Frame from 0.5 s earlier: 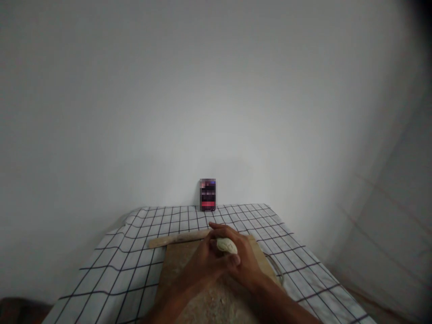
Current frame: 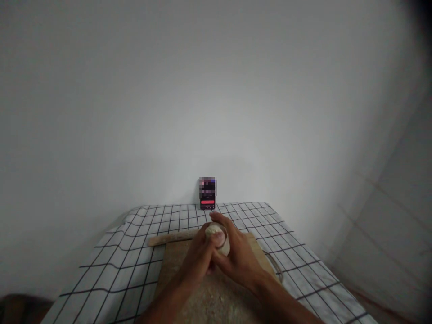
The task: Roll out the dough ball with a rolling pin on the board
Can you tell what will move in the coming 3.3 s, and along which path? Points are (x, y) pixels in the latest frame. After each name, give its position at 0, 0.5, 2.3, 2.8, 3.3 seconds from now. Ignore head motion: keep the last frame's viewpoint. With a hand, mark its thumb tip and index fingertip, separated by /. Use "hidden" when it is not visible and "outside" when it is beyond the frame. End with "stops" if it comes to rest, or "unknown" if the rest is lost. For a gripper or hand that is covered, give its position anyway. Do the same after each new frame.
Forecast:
pale dough ball: (217, 238) (220, 235) (205, 238) (208, 239) (211, 240)
right hand: (209, 250)/(212, 216) (227, 230)/(216, 216) (199, 221)/(199, 211) (226, 212)/(210, 216) (202, 252)/(202, 219)

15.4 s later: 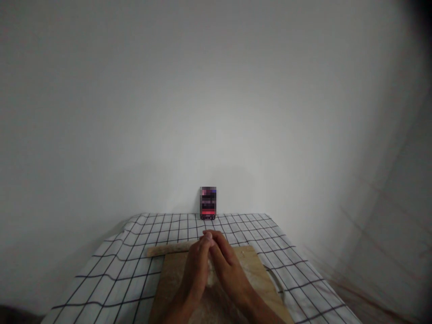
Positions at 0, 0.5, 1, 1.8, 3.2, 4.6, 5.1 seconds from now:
pale dough ball: hidden (209, 249) (216, 243) (216, 241) (217, 242) (215, 241) (219, 241)
right hand: (211, 241)/(203, 236) (198, 268)/(205, 234) (206, 250)/(210, 235) (205, 250)/(211, 226) (206, 247)/(209, 244) (206, 243)/(209, 243) (205, 242)/(208, 240)

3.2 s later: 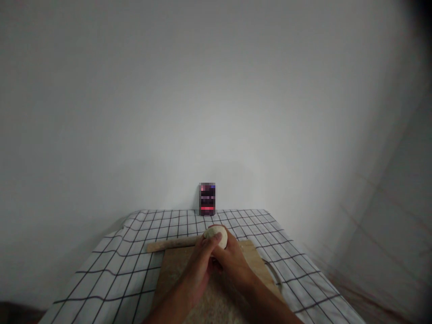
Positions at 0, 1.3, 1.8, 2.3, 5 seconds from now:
left hand: (218, 238)/(221, 233) (215, 239)/(221, 239) (205, 228)/(221, 241) (216, 235)/(219, 238) (224, 239)/(223, 242)
right hand: (206, 241)/(209, 239) (206, 238)/(209, 238) (205, 237)/(208, 235) (207, 237)/(211, 229) (209, 241)/(210, 235)

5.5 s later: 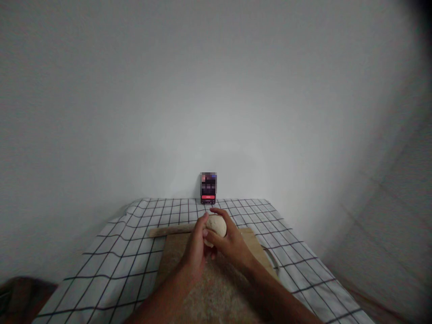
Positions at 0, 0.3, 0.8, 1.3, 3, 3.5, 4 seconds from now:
pale dough ball: (215, 228) (212, 225) (220, 223) (224, 222) (209, 226) (209, 232) (212, 240)
left hand: (206, 214)/(215, 224) (201, 211)/(217, 219) (226, 233)/(219, 211) (208, 215)/(209, 210) unknown
right hand: (203, 230)/(210, 213) (211, 218)/(208, 215) (225, 208)/(213, 218) (231, 206)/(217, 212) (202, 239)/(204, 212) (198, 242)/(204, 213) (199, 244)/(201, 228)

